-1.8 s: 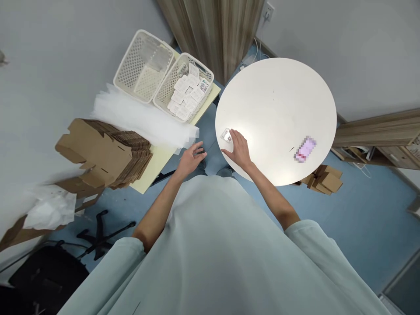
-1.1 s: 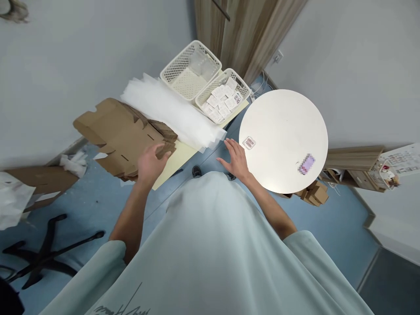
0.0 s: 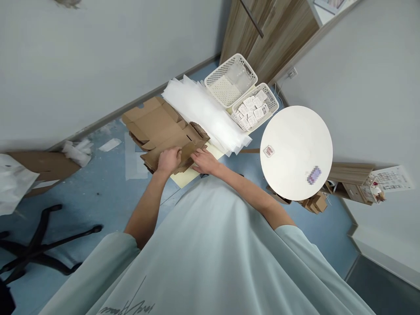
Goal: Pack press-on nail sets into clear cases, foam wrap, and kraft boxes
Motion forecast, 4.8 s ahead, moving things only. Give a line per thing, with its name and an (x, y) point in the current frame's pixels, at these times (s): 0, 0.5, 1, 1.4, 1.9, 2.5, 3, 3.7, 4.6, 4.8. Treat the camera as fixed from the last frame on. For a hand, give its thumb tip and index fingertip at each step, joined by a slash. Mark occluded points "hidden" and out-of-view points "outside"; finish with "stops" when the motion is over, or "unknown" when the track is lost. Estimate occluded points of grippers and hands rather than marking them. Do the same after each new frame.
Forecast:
kraft cardboard mailer box: (163, 133) (162, 134) (160, 121) (293, 123) (327, 153) (294, 164) (292, 161) (288, 167) stops
left hand: (180, 152)/(182, 151) (180, 155)/(184, 152) (161, 131)/(166, 123) (258, 145)/(262, 139) (299, 167)/(299, 169) (272, 174)/(275, 176) (265, 169)/(270, 166) (269, 166)/(273, 156) (271, 159)/(270, 158) (275, 163)/(275, 162)
right hand: (191, 166)/(193, 159) (192, 167)/(195, 162) (199, 154)/(200, 151) (306, 141)/(296, 143) (319, 176)/(315, 178) (291, 183)/(288, 183) (288, 167)/(295, 161) (274, 180)/(289, 168) (277, 178)/(286, 167) (276, 177)/(286, 167)

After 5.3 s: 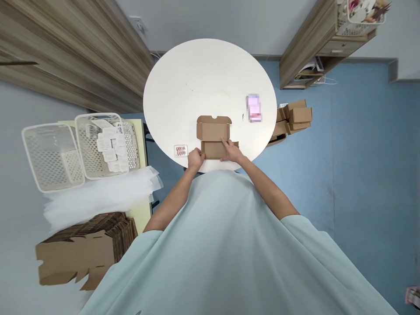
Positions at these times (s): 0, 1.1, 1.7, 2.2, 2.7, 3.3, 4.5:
kraft cardboard mailer box: (214, 139) (214, 138) (213, 139) (213, 140) (213, 140) (213, 140) (169, 119)
left hand: (203, 154)/(203, 153) (203, 155)/(204, 155) (204, 157)/(205, 157) (205, 158)/(206, 159) (183, 153)/(174, 153) (196, 154)/(195, 152) (167, 147)/(165, 140)
right hand: (221, 161)/(220, 137) (237, 149)/(239, 148) (225, 149)/(227, 148) (230, 149)/(230, 151) (235, 149)/(237, 154) (231, 154)/(232, 155) (189, 140)/(189, 141)

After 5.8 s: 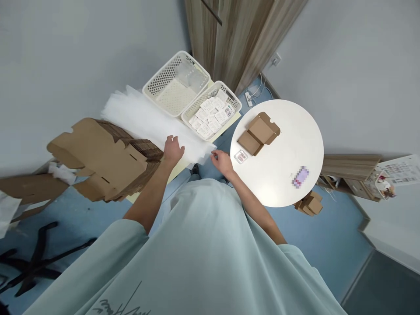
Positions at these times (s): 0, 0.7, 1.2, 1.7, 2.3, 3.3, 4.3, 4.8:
white foam wrap sheet: (151, 123) (153, 125) (148, 123) (235, 147) (280, 165) (266, 162) stops
left hand: (183, 146)/(178, 138) (180, 149)/(182, 149) (185, 153)/(186, 153) (232, 144)/(228, 134) (286, 174)/(293, 167) (256, 166)/(261, 162) (234, 163)/(240, 154) (239, 163)/(243, 154)
right hand: (212, 156)/(209, 153) (191, 149)/(190, 147) (190, 146)/(191, 147) (261, 159)/(259, 161) (298, 181)/(288, 183) (275, 178)/(275, 178) (276, 182)/(276, 183) (272, 189)/(275, 191)

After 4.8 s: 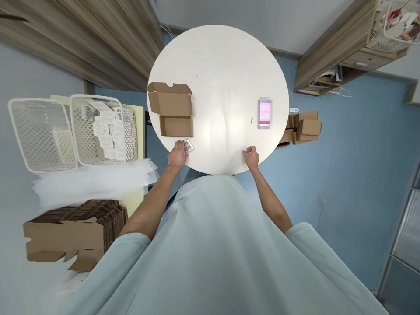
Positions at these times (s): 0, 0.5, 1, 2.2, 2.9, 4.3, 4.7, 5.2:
clear case of press-on nails: (188, 145) (209, 153) (220, 153) (216, 155) (218, 155) hidden hidden hidden
white foam wrap sheet: (222, 129) (222, 129) (222, 129) (218, 124) (218, 123) (220, 127) (215, 124) (213, 123)
left hand: (187, 154)/(186, 141) (206, 160)/(207, 147) (216, 161)/(221, 149) (210, 152)/(211, 154) (211, 152)/(210, 152) (217, 161)/(222, 155) (217, 154)/(217, 150) (212, 149)/(211, 147)
right hand: (243, 151)/(247, 150) (241, 155)/(245, 155) (242, 156)/(243, 156) (219, 156)/(220, 156) (222, 154)/(224, 156) (229, 156)/(225, 150) (227, 154)/(223, 147) (222, 144)/(223, 144)

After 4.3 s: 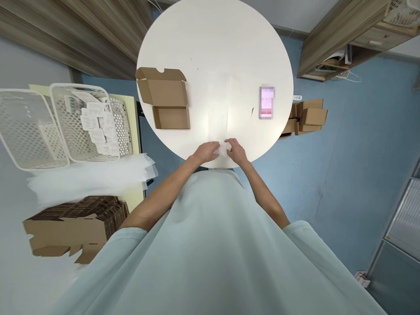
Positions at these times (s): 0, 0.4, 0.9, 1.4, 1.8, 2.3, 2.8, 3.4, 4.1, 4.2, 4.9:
white foam wrap sheet: (219, 118) (213, 115) (211, 113) (218, 115) (221, 115) (217, 117) (217, 113) (215, 110) (218, 128) stops
left hand: (217, 155)/(221, 148) (216, 147)/(216, 143) (211, 142)/(209, 140) (209, 138)/(209, 140) (207, 138)/(206, 133) (215, 146)/(214, 134) (212, 132)/(210, 136) (212, 129)/(217, 121) (215, 148)/(215, 140) (214, 142)/(214, 139) (214, 134)/(208, 124)
right hand: (228, 149)/(224, 142) (227, 147)/(222, 140) (221, 136)/(222, 136) (223, 139)/(224, 138) (219, 147)/(216, 138) (219, 146)/(218, 136) (221, 128)/(222, 130) (220, 130)/(215, 122) (219, 147)/(218, 142) (219, 142)/(219, 138) (220, 131)/(220, 123)

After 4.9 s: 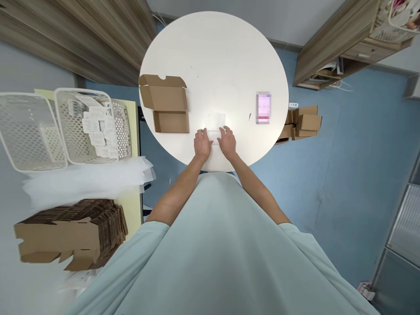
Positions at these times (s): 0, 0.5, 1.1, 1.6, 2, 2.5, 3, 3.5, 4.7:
kraft cardboard mailer box: (167, 105) (167, 105) (167, 105) (167, 105) (167, 105) (167, 105) (167, 105) (172, 109) (222, 132)
white foam wrap sheet: (215, 130) (215, 144) (212, 140) (211, 140) (212, 144) (178, 129) (172, 124) (177, 127) (221, 146)
left hand: (212, 138)/(207, 129) (214, 162)/(215, 150) (209, 145)/(205, 146) (209, 145)/(203, 141) (209, 147)/(205, 144) (172, 133)/(173, 132) (167, 128)/(169, 129) (167, 129)/(163, 122) (208, 129)/(199, 115)
right hand: (219, 135)/(218, 128) (218, 160)/(216, 150) (218, 139)/(220, 138) (219, 141)/(217, 132) (218, 144)/(220, 142) (185, 128)/(188, 128) (179, 125)/(181, 126) (190, 128)/(192, 125) (237, 123)/(240, 117)

